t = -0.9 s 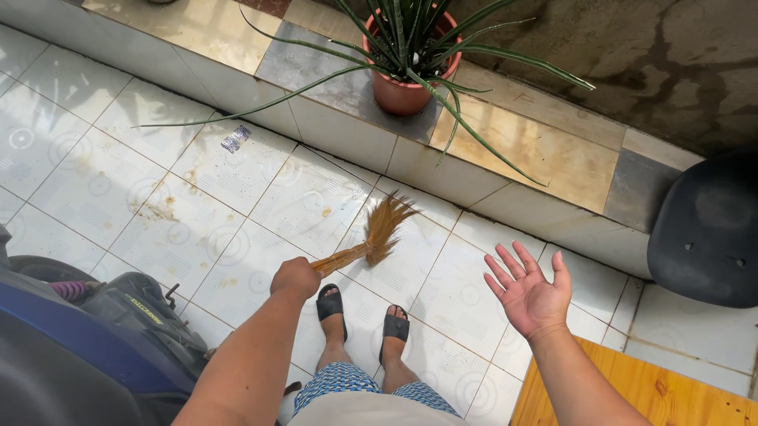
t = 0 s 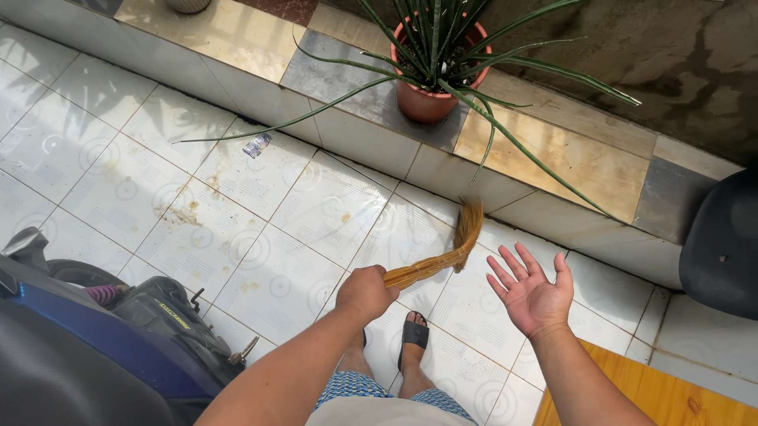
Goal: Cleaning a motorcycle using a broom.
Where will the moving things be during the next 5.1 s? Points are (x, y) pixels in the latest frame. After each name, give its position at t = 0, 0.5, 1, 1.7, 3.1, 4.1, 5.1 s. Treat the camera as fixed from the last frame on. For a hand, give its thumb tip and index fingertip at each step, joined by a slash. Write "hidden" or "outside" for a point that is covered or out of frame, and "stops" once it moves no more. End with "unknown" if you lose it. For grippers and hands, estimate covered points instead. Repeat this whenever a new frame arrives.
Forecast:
straw hand broom: (441, 260) (321, 209) (285, 137) (169, 81) outside outside outside
left hand: (393, 289)/(382, 279) (292, 243)/(287, 243) (248, 178)/(240, 177) (158, 128)/(155, 130) (66, 15)/(61, 17) (14, 3)/(10, 2) outside/(10, 1)
right hand: (561, 252)/(516, 243) (509, 213)/(469, 211) (428, 97)/(398, 114) outside/(300, 8) outside outside outside

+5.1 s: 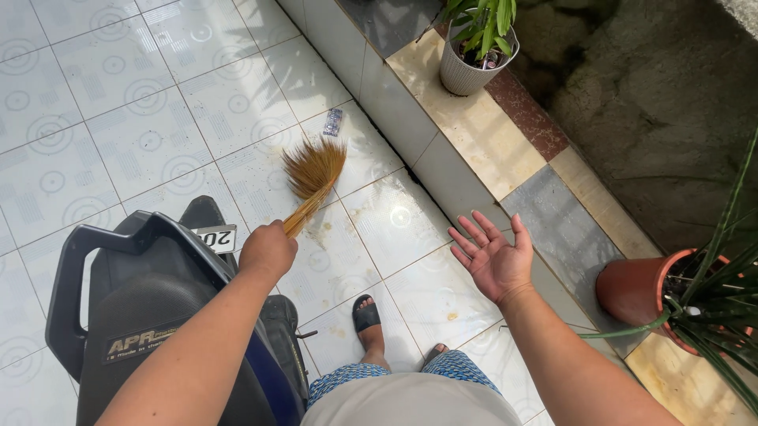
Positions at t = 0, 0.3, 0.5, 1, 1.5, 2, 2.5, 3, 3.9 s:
straw hand broom: (311, 201) (332, 168) (361, 156) (341, 100) (377, 60) (264, 83) (271, 35) (226, 24) (249, 2)
small purple and white wrapper: (334, 121) (334, 121) (334, 121) (336, 48) outside (256, 11) outside outside outside
left hand: (287, 243)/(278, 239) (296, 214)/(282, 203) (311, 199)/(302, 193) (327, 135)/(318, 140) (349, 106)/(336, 105) (257, 120)/(249, 128) (250, 77)/(241, 79) (225, 53)/(219, 62) (249, 31)/(244, 43)
right hand: (517, 214)/(473, 210) (472, 160)/(432, 164) (456, 123)/(417, 134) (479, 41)/(444, 65) (467, 5)/(436, 35) outside/(384, 20) outside/(337, 9) outside outside

